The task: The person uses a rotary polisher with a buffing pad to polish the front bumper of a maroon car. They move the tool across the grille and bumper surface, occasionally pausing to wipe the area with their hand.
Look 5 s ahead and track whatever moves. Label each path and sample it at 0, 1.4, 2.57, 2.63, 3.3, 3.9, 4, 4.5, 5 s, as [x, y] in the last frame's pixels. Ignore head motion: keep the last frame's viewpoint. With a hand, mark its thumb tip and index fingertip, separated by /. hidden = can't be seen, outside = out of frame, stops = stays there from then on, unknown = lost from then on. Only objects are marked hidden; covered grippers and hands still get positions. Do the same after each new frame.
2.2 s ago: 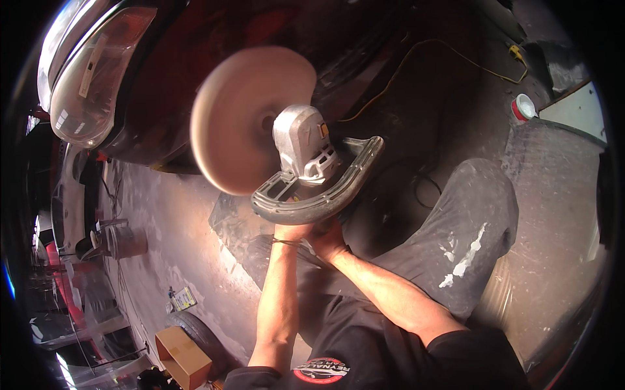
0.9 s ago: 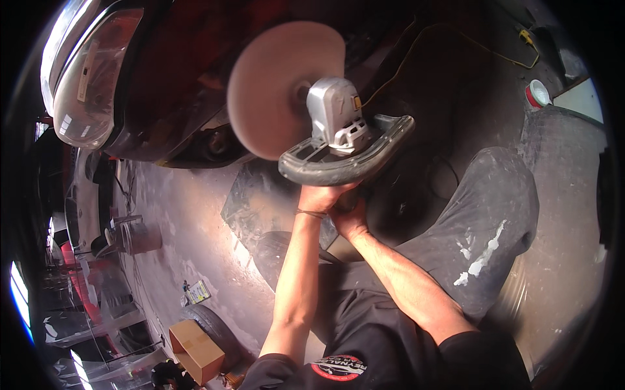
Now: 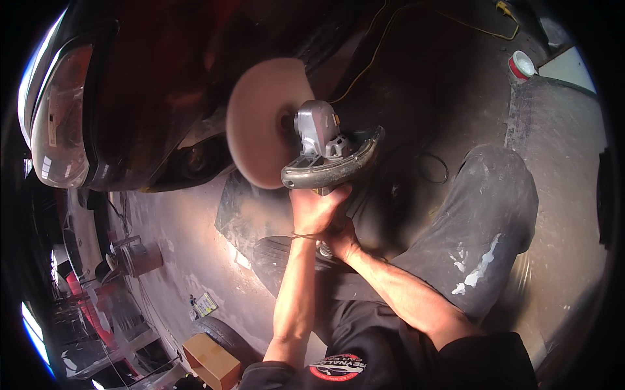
rotary polisher with buffing pad: [314, 146] [300, 136] [328, 32] [323, 33] [246, 131] outside outside outside [294, 65]
left hand: [346, 185]/[334, 167] [328, 191]/[303, 162] [354, 58]/[332, 52] [352, 57]/[330, 49] [305, 161]/[294, 139] [363, 29]/[321, 15] [372, 8]/outside outside [327, 96]/[298, 71]
right hand: [309, 233]/[317, 223] [268, 241]/[276, 225] [297, 125]/[306, 134] [297, 128]/[306, 136] [285, 199]/[293, 179] [297, 87]/[286, 87] [314, 46]/[298, 53] [339, 11]/[334, 19] [276, 161]/[299, 151]

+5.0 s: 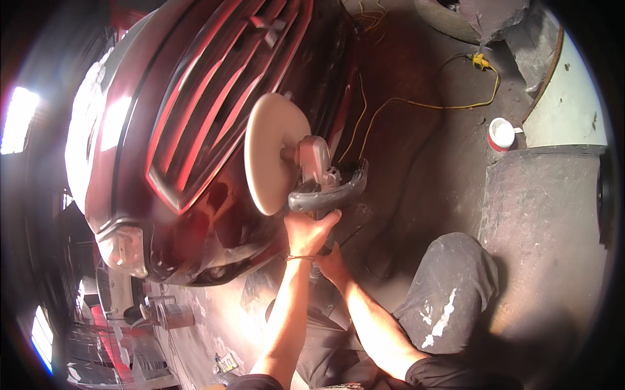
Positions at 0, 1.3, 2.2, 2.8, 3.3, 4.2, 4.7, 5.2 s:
rotary polisher with buffing pad: [312, 180] [352, 105] [239, 296] [254, 267] [283, 243] [338, 188] [327, 239] [343, 170]
left hand: [337, 212]/[316, 192] [378, 129]/[363, 116] [276, 303]/[255, 272] [293, 279]/[272, 256] [309, 252]/[299, 242] [357, 224]/[345, 211] [345, 271]/[338, 260] [360, 221]/[344, 201]
right hand: [305, 251]/[322, 240] [359, 181]/[362, 178] [297, 288]/[297, 273] [308, 278]/[308, 261] [318, 271]/[321, 251] [336, 257]/[346, 243] [339, 271]/[341, 254] [353, 234]/[357, 224]

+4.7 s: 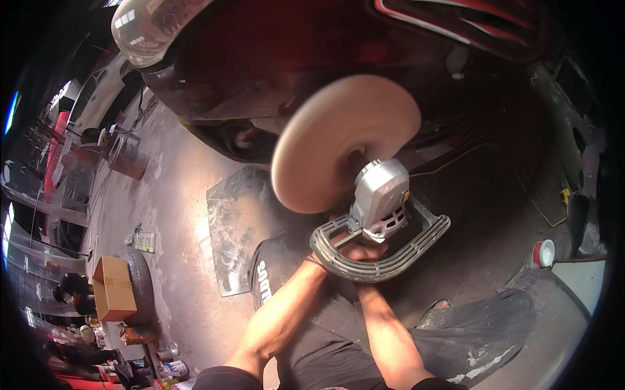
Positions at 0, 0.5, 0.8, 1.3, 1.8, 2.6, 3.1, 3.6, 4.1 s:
rotary polisher with buffing pad: [373, 200] [464, 158] [432, 160] [253, 156] [428, 171] [348, 165] [414, 177] [398, 160] [234, 185]
left hand: [374, 249]/[373, 231] [451, 217]/[451, 185] [438, 234]/[437, 197] [292, 209]/[328, 167] [458, 255]/[458, 225] [396, 250]/[406, 199] [444, 260]/[443, 229] [428, 246]/[429, 204] [264, 229]/[286, 175]
right hand: [348, 238]/[366, 224] [401, 218]/[408, 212] [395, 241]/[410, 228] [359, 273]/[374, 253] [411, 288]/[424, 276] [379, 280]/[397, 261] [397, 280]/[412, 265] [385, 270]/[404, 251] [323, 247]/[336, 232]

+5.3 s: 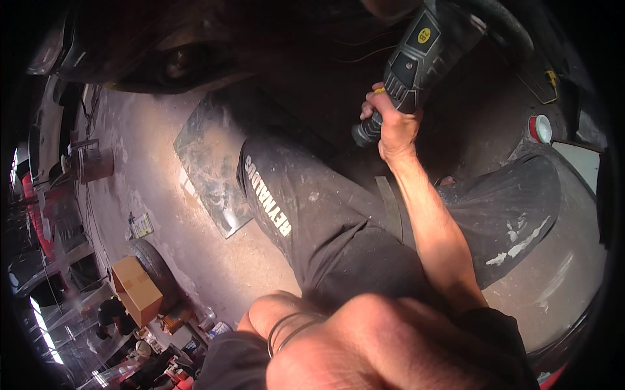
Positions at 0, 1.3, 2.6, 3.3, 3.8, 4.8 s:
rotary polisher with buffing pad: [425, 49] outside [462, 5] [360, 39] outside outside
left hand: [448, 280]/[440, 179] [473, 32]/[457, 16] [521, 60]/[509, 50] [413, 87]/[403, 64] [478, 26]/[464, 21] [467, 28]/[444, 21]
right hand: [371, 106]/[375, 98] [391, 69]/[392, 65] [475, 127]/[477, 115] [372, 128]/[375, 114] [416, 70]/[416, 69] [407, 51]/[407, 53]

